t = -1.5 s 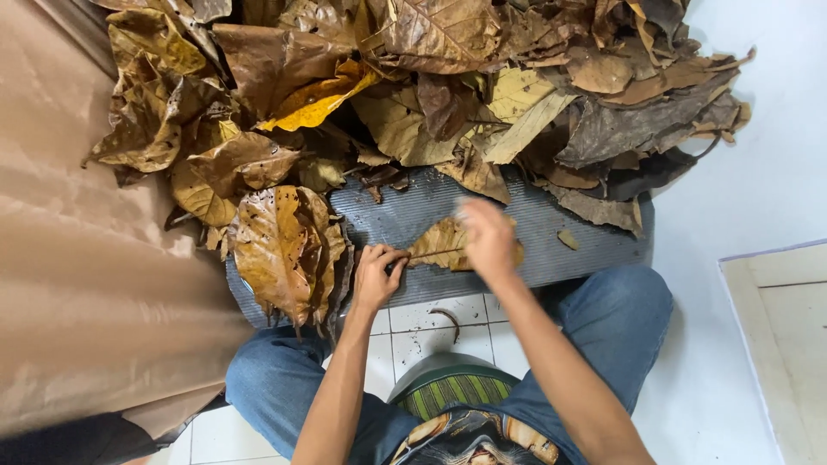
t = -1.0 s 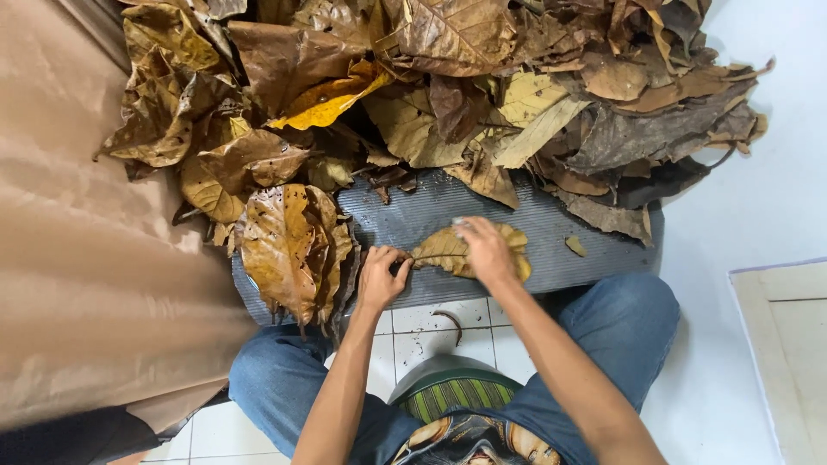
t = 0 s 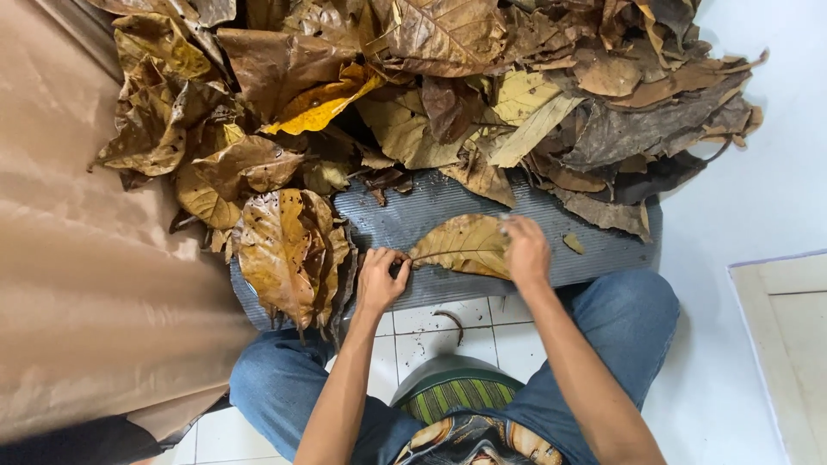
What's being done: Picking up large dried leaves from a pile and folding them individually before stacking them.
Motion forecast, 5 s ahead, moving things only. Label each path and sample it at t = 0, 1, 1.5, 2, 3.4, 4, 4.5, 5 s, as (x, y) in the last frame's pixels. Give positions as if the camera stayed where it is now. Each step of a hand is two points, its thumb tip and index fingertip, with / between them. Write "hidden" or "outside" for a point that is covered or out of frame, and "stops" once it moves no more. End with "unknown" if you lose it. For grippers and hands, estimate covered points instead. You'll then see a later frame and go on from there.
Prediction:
yellow-tan dried leaf: (468, 245) (465, 246) (466, 237) (460, 236) (461, 239) (475, 244) (484, 278) (384, 256)
small grey-white wiping cloth: (505, 223) (512, 223) (417, 247) (509, 210) (463, 219) (531, 219) (528, 219) (470, 237)
left hand: (408, 263)/(405, 262) (407, 263)/(402, 261) (406, 263)/(400, 261) (406, 262)/(401, 260) (406, 262)/(403, 262) (478, 298)/(466, 256) (454, 307)/(458, 300) (358, 274)/(351, 262)
right hand: (512, 246)/(502, 227) (516, 234)/(511, 219) (427, 251)/(417, 242) (510, 220)/(508, 208) (473, 247)/(459, 226) (534, 225)/(532, 211) (532, 226)/(530, 212) (475, 245)/(465, 237)

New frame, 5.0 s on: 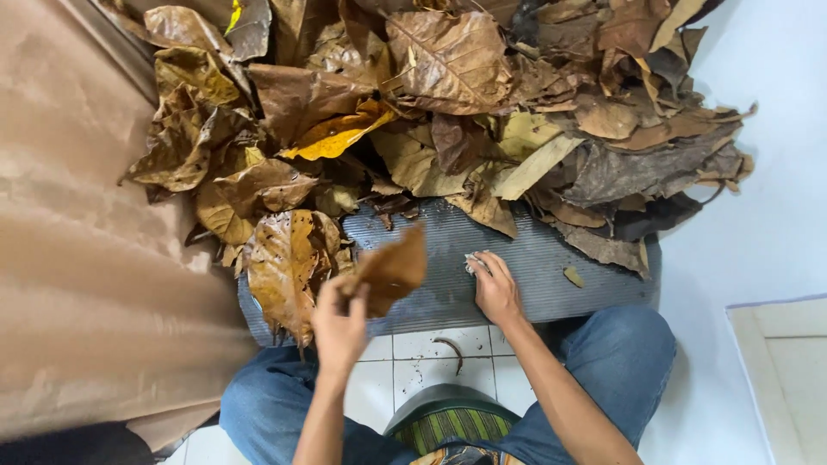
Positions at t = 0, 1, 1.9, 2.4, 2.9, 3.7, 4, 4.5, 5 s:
yellow-tan dried leaf: (392, 271) (290, 248) (281, 256) (293, 252) (311, 268) stops
large glossy brown leaf: (448, 61) (448, 61) (448, 61) (448, 61) (448, 61) (462, 63) (459, 60) (493, 7) (485, 172)
left hand: (364, 289)/(357, 278) (334, 283)/(304, 250) (313, 286)/(293, 259) (348, 274)/(299, 247) (431, 219)/(434, 212) (435, 58)/outside (439, 45)/(429, 25) outside (440, 189)/(446, 188)

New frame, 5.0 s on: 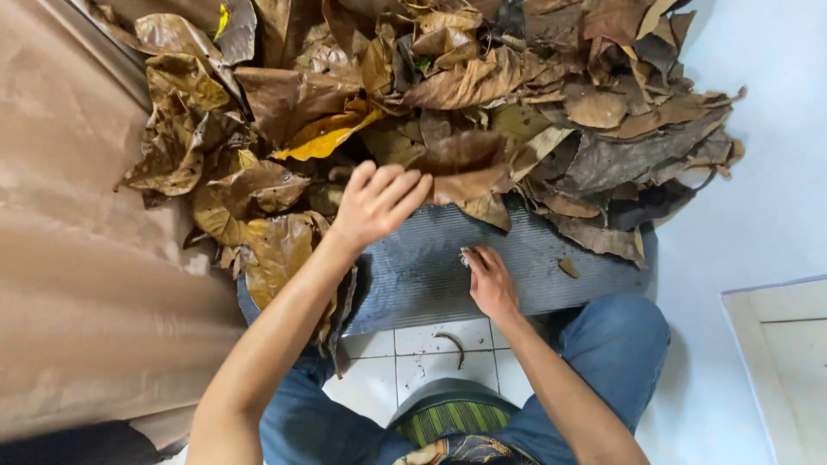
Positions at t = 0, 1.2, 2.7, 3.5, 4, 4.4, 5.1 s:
large glossy brown leaf: (465, 165) (457, 269) (464, 258) (466, 249) (469, 259) stops
small grey-white wiping cloth: (467, 256) (505, 259) (452, 259) (517, 233) (461, 246) (495, 236) (459, 242)
left hand: (419, 183)/(426, 182) (430, 283)/(437, 250) (403, 284)/(413, 275) (398, 284)/(407, 278) (396, 287)/(403, 281) (391, 286)/(399, 278) (416, 283)/(418, 273)
right hand: (475, 268)/(465, 253) (505, 269)/(504, 257) (456, 269)/(446, 262) (514, 263)/(507, 231) (459, 263)/(450, 252) (492, 254)/(484, 234) (462, 262)/(445, 243)

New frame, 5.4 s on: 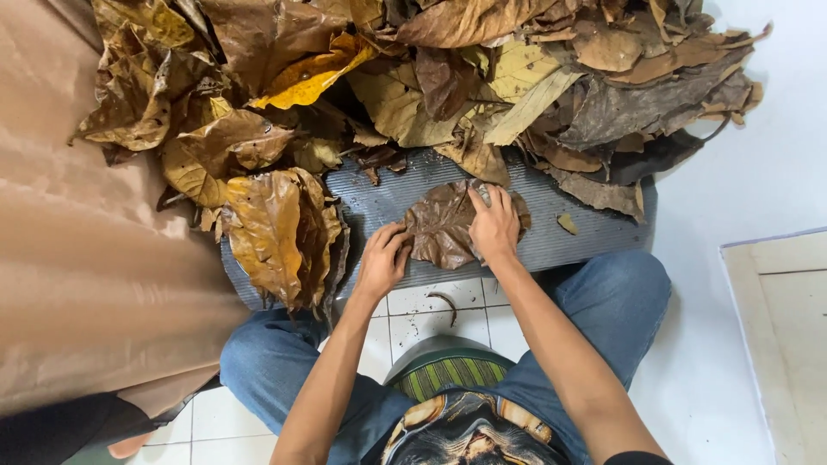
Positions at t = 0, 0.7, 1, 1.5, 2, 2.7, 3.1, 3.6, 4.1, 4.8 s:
large glossy brown leaf: (459, 223) (468, 220) (460, 213) (461, 205) (450, 210) (459, 205) (463, 208) (458, 212) (463, 208) (447, 216)
small grey-white wiping cloth: (482, 194) (397, 234) (513, 213) (408, 240) (497, 189) (531, 200) (399, 237) (527, 205) (421, 235) (462, 208)
left hand: (410, 246)/(412, 235) (382, 243)/(387, 238) (381, 239)/(386, 236) (384, 238)/(386, 236) (384, 238)/(387, 236) (383, 237)/(387, 235) (382, 240)/(386, 238) (381, 239)/(385, 238) (406, 241)/(402, 237) (402, 244)/(401, 234)
right hand: (481, 214)/(471, 192) (406, 252)/(393, 244) (513, 229)/(505, 218) (417, 251)/(403, 246) (510, 205)/(498, 191) (540, 211)/(534, 196) (411, 250)/(398, 243) (535, 219)/(527, 200) (419, 247)/(418, 236) (468, 213)/(457, 206)

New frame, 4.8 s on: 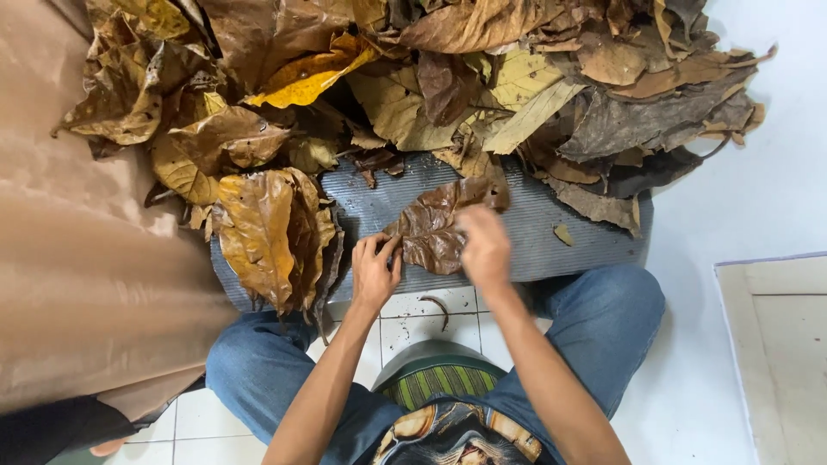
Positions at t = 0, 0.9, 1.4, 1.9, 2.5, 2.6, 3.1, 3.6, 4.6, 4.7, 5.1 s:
large glossy brown leaf: (446, 223) (455, 230) (447, 232) (454, 228) (454, 230) (452, 231) (451, 230) (454, 227) (466, 231) (465, 230) (455, 238)
small grey-white wiping cloth: (461, 217) (536, 199) (494, 217) (443, 228) (530, 217) (516, 210) (492, 235) (436, 241) (392, 235) (410, 226) (488, 190)
left hand: (399, 250)/(398, 240) (396, 249)/(394, 240) (400, 249)/(391, 241) (401, 248)/(391, 242) (401, 249)/(391, 244) (402, 249)/(391, 244) (401, 249)/(392, 242) (401, 249)/(391, 242) (387, 250)/(384, 246) stops
right hand: (467, 222)/(456, 214) (542, 203)/(538, 192) (497, 234)/(486, 219) (444, 235)/(433, 233) (537, 222)/(532, 210) (523, 219)/(517, 206) (499, 256)/(490, 240) (443, 255)/(431, 247) (402, 245)/(391, 239) (421, 239)/(409, 232) (494, 200)/(486, 186)

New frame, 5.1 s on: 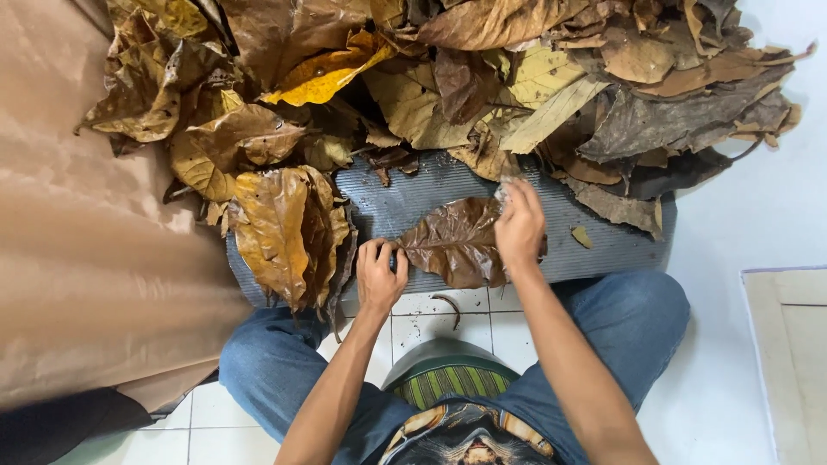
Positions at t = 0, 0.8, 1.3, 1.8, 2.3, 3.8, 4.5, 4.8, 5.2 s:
large glossy brown leaf: (469, 242) (468, 242) (476, 241) (466, 241) (464, 241) (474, 232) (473, 229) (461, 232) (456, 229)
small grey-white wiping cloth: (504, 192) (502, 193) (445, 222) (449, 204) (528, 210) (412, 222) (414, 214) (487, 202) (466, 193)
right hand: (510, 202)/(501, 189) (508, 200)/(497, 190) (459, 242)/(443, 230) (451, 224)/(445, 202) (536, 224)/(526, 210) (411, 234)/(414, 223) (414, 230)/(413, 220) (492, 232)/(496, 202) (464, 200)/(462, 190)

